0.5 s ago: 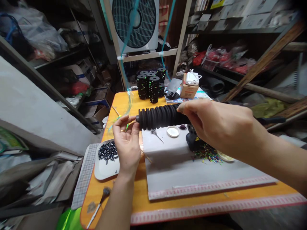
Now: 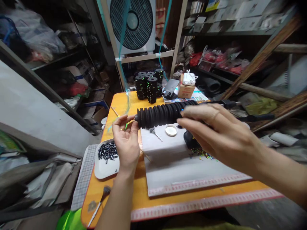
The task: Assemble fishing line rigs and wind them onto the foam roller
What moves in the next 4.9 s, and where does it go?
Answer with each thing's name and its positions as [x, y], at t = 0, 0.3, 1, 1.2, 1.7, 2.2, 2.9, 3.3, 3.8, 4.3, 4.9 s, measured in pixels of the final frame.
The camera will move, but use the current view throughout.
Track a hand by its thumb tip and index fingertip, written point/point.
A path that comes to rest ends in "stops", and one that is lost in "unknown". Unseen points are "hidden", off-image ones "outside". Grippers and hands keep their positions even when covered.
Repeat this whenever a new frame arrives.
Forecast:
right hand: [191, 131]/[179, 131] [194, 156]/[190, 158] [180, 107]/[176, 108] [178, 107]/[175, 109] [176, 111]/[171, 112] [204, 159]/[205, 161] [189, 125]/[186, 125] [173, 109]/[168, 112] [171, 113]/[166, 113] [200, 159]/[202, 160] [196, 141]/[193, 139]

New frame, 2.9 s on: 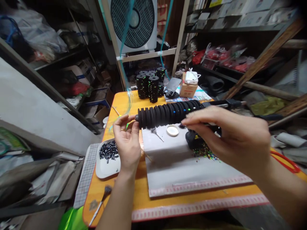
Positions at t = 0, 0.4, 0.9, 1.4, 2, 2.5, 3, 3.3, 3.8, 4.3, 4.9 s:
right hand: [192, 126]/[188, 126] [174, 110]/[169, 112] [172, 114]/[168, 114] [203, 161]/[204, 161] [198, 143]/[195, 141] [171, 111]/[166, 113] [169, 113]/[165, 116] [167, 115]/[163, 117] [202, 162]/[198, 163] [189, 158]/[185, 160] [163, 112]/[159, 115]

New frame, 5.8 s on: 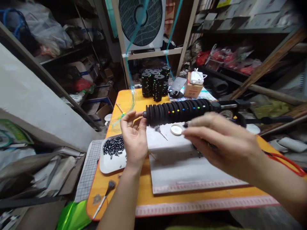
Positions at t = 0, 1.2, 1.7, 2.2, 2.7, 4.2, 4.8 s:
right hand: [189, 137]/[183, 136] [168, 110]/[166, 111] [165, 113]/[162, 115] [202, 158]/[200, 160] [193, 145]/[187, 147] [161, 111]/[156, 115] [201, 152]/[199, 154]

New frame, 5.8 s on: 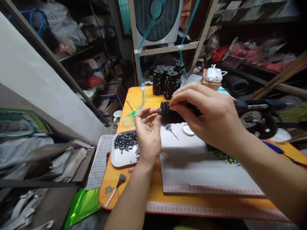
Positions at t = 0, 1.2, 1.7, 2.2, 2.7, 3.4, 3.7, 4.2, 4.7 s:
wooden stick with green rig holder: [134, 114] [134, 114] [134, 114] [134, 114] [134, 114] [134, 114] [134, 114] [134, 114] [138, 121]
left hand: [161, 114]/[150, 110] [162, 114]/[150, 110] [162, 115]/[150, 110] [161, 115]/[150, 109] [161, 114]/[149, 109] [160, 114]/[150, 110] [160, 114]/[150, 110] [160, 114]/[150, 110] [95, 115]/[84, 109]

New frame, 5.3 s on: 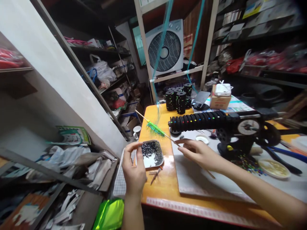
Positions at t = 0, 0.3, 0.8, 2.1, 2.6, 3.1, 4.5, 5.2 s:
wooden stick with green rig holder: [156, 130] [163, 145] [160, 154] [158, 155] [156, 153] [152, 147] [191, 163] [192, 163]
black foam disc: [176, 132] [176, 132] [176, 132] hidden hidden [186, 135] stops
left hand: [139, 149]/[139, 144] [156, 143]/[161, 135] [154, 152]/[157, 151] [150, 152]/[154, 150] [147, 150]/[150, 147] [142, 145]/[146, 142] [192, 159]/[191, 158] [191, 159]/[190, 158]
right hand: [178, 147]/[176, 145] [203, 165]/[191, 159] [190, 145]/[184, 149] unknown

